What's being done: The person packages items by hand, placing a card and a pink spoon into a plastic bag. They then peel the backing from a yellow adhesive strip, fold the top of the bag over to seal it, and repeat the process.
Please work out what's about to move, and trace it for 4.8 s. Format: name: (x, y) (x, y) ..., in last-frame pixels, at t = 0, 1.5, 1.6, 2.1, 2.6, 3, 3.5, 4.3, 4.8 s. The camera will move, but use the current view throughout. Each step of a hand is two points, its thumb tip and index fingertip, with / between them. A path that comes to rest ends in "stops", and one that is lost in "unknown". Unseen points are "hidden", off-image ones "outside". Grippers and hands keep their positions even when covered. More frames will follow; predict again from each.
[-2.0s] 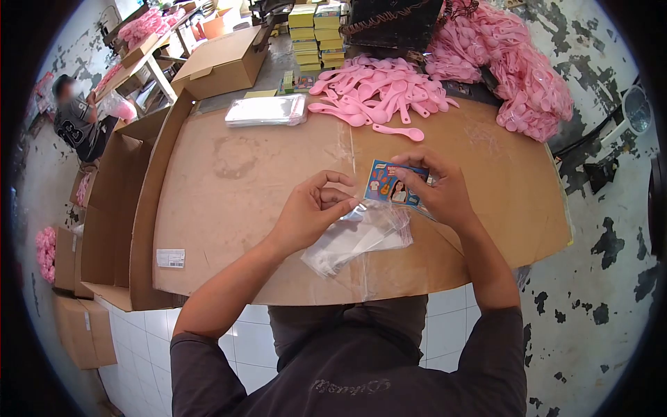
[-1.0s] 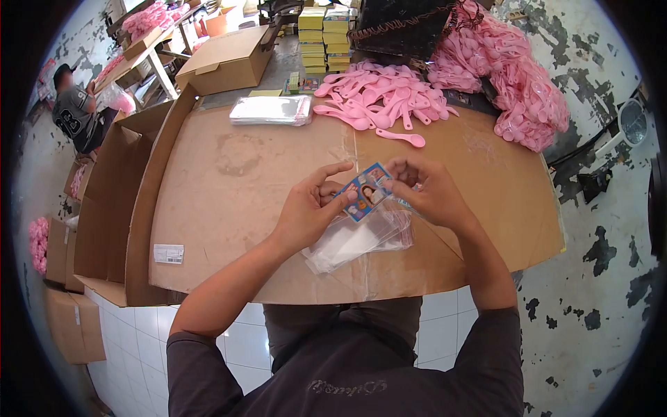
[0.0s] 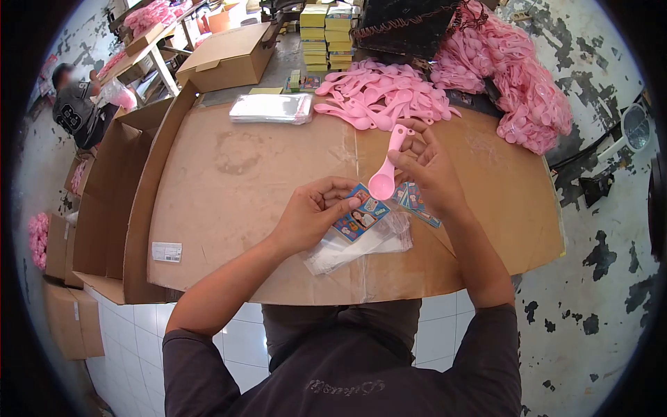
blue picture card with yellow back: (360, 213) (383, 207) (384, 202) (377, 234) (361, 221) (352, 202) (359, 202) (365, 211) (366, 213)
clear plastic bag: (350, 223) (380, 200) (382, 196) (377, 228) (362, 215) (352, 198) (359, 202) (366, 211) (366, 213)
pink plastic spoon: (389, 165) (375, 192) (376, 182) hidden hidden hidden hidden hidden hidden
left hand: (356, 201)/(361, 187) (356, 202)/(360, 159) (364, 206)/(366, 158) (375, 189)/(378, 162) (357, 185)/(365, 162) (339, 168)/(343, 148) (344, 178)/(348, 162) (344, 190)/(354, 180) (344, 188)/(354, 183)
right hand: (392, 154)/(398, 123) (404, 160)/(403, 152) (400, 160)/(401, 152) (398, 167)/(401, 156) (465, 164)/(464, 169) (505, 152)/(507, 135) (373, 184)/(367, 168) (388, 184)/(378, 182) (384, 190)/(376, 181)

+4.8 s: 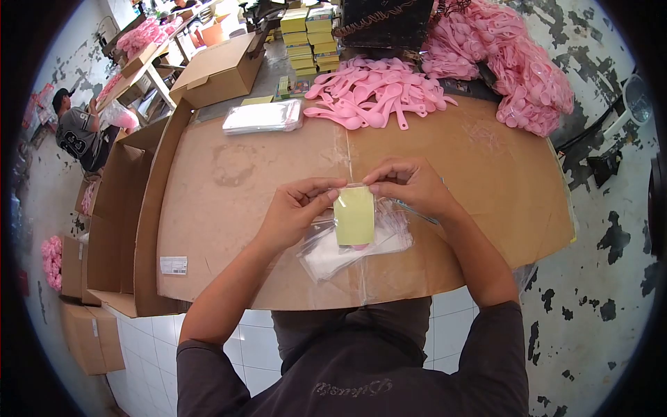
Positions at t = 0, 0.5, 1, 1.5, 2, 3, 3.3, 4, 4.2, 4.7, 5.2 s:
blue picture card with yellow back: (354, 216) (349, 208) (124, 199) hidden hidden hidden hidden hidden hidden hidden hidden
clear plastic bag: (354, 216) (348, 208) (125, 200) hidden hidden hidden hidden hidden hidden hidden hidden
blue picture card with yellow back: hidden hidden (424, 194) (420, 195) (396, 194) (358, 206) (340, 208) (340, 199) (342, 204) (356, 213) (353, 214)
clear plastic bag: hidden hidden (351, 240) (361, 232) (343, 217) (351, 223) (347, 224) (333, 225) (334, 231) (348, 231) (345, 230)
bunch of pink spoons: hidden hidden hidden hidden hidden (386, 106) (386, 106) (383, 123) (377, 144) (376, 153) (376, 153)
left hand: (333, 191)/(344, 185) (335, 202)/(341, 183) (274, 197)/(281, 180) (356, 217)/(349, 208) (344, 195)/(340, 169) (351, 202)/(347, 173) (353, 211)/(350, 183) (345, 203)/(345, 175) (349, 205)/(347, 172) (352, 211)/(360, 199) (348, 202)/(358, 200)
right hand: (373, 190)/(365, 181) (366, 202)/(355, 173) (429, 189)/(426, 173) (423, 194)/(418, 186) (397, 189)/(392, 176) (381, 202)/(377, 186) (376, 205)/(370, 193) (391, 113)/(395, 95) (392, 144)/(389, 130) (403, 146)/(382, 150) (414, 157)/(417, 147)

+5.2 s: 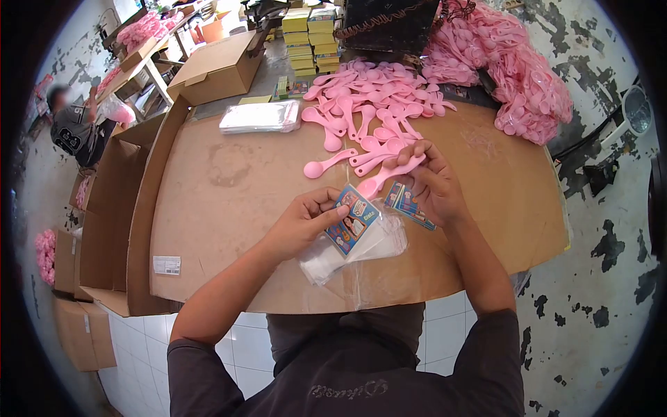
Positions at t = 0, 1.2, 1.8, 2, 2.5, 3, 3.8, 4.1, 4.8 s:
blue picture card with yellow back: (350, 220) (346, 252) (347, 259) (384, 219) (367, 218) (377, 235) (348, 221) (340, 217) (357, 217)
clear plastic bag: (342, 236) (345, 250) (342, 257) (384, 219) (366, 221) (377, 233) (348, 219) (340, 214) (357, 219)
pink plastic spoon: (390, 174) (381, 204) (338, 248) (380, 223) (363, 248) (355, 247) (345, 247) (341, 242) hidden
left hand: (345, 208)/(355, 205) (354, 223)/(366, 222) (349, 225)/(365, 208) (348, 206)/(351, 167) (368, 193)/(377, 169) (374, 198)/(388, 179) (349, 188)/(356, 167) (337, 178)/(345, 164) (339, 192)/(346, 184)
right hand: (413, 164)/(416, 154) (397, 190)/(393, 184) (378, 222)/(366, 217) (400, 168)/(394, 163) (398, 174)/(389, 161) (396, 173)/(388, 159) (470, 153)/(465, 160) (502, 142)/(502, 132) (371, 194)/(366, 182)

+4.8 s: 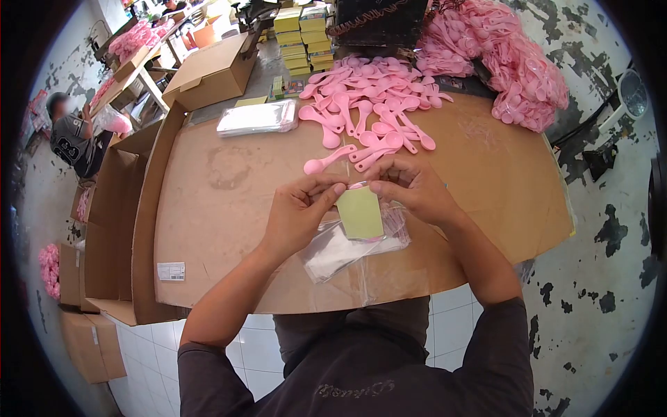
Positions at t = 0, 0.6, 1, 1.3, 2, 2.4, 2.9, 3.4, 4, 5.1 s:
blue picture card with yellow back: (360, 213) (359, 216) (361, 219) (361, 217) (245, 197) hidden hidden hidden hidden hidden
clear plastic bag: (360, 214) (359, 217) (361, 220) (361, 218) (251, 199) hidden hidden hidden hidden hidden
pink plastic spoon: hidden hidden (368, 243) (369, 244) (284, 215) hidden hidden hidden hidden hidden
blue picture card with yellow back: (425, 205) (425, 205) (425, 205) (425, 205) (425, 205) (423, 194) (401, 224) (400, 202) (390, 195) (379, 222)
clear plastic bag: hidden hidden hidden hidden (354, 245) (354, 245) (353, 236) (347, 211) (338, 239) (346, 221)
left hand: (340, 188)/(347, 180) (331, 198)/(346, 190) (343, 201)/(348, 190) (344, 197)/(345, 177) (230, 206)/(232, 194) (340, 229)/(337, 207) (354, 221)/(350, 212) (344, 197)/(336, 169) (354, 210)/(355, 191) (353, 210)/(354, 193)
right hand: (372, 188)/(366, 177) (380, 189)/(373, 186) (379, 194)/(372, 189) (378, 193)/(372, 182) (410, 189)/(405, 166) (428, 188)/(431, 175) (405, 216)/(399, 211) (404, 199)/(397, 190) (399, 184)/(390, 169) (372, 200)/(370, 181)

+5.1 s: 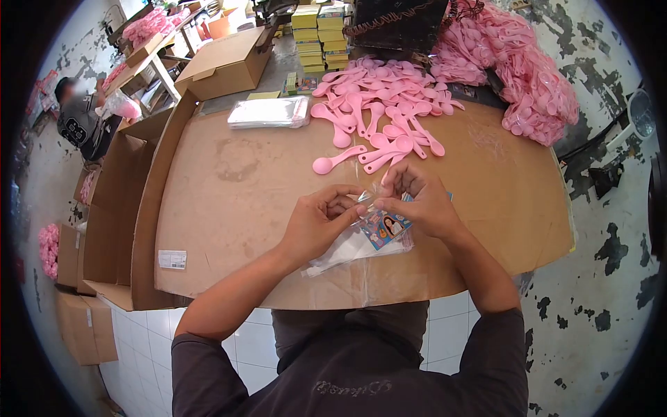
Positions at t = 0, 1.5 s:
blue picture card with yellow back: (386, 224) (400, 191)
right hand: (380, 202)/(378, 182) (408, 180)/(405, 172)

